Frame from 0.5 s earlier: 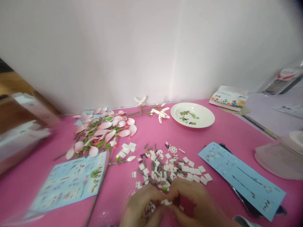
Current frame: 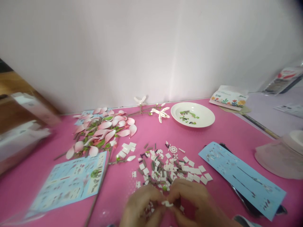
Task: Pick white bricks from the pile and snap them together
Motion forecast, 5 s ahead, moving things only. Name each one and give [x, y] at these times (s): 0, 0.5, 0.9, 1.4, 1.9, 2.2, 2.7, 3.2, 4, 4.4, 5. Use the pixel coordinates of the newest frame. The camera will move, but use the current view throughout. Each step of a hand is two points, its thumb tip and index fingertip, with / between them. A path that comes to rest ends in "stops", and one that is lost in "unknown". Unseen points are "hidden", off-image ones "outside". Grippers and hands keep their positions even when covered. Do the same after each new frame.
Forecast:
small white brick assembly: [165, 203] [165, 206] [164, 205] [166, 211] [166, 216] [153, 202] [147, 189] [151, 190] [155, 193] [161, 200] [164, 204]
small white brick: [169, 205] [170, 208] [169, 207] [171, 215] [171, 218] [158, 204] [150, 191] [155, 192] [158, 194] [165, 202] [167, 206]
small white brick: hidden hidden hidden hidden hidden hidden hidden hidden [179, 180] [170, 199] [171, 205]
left hand: [162, 205]/[164, 206] [169, 209]/[168, 211] [167, 208]/[169, 211] [169, 215]/[172, 215] [170, 225]/[168, 221] [155, 202]/[154, 212] [147, 190]/[150, 197] [153, 191]/[155, 196] [157, 193]/[158, 199] [163, 204]/[166, 202] [167, 207]/[166, 210]
right hand: [175, 202]/[168, 206] [177, 205]/[171, 208] [178, 207]/[174, 211] [173, 211]/[177, 223] [171, 215]/[178, 224] [177, 190]/[176, 200] [191, 166]/[191, 171] [193, 181]/[189, 183] [187, 181]/[183, 187] [170, 197]/[168, 201] [168, 211]/[170, 210]

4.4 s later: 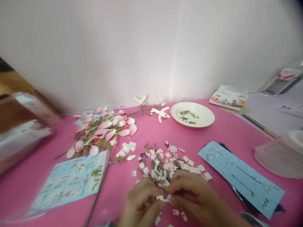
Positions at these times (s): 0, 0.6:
left hand: [162, 202]/[165, 200] [167, 205]/[165, 209]
right hand: [170, 195]/[168, 199] [168, 209]/[170, 208]

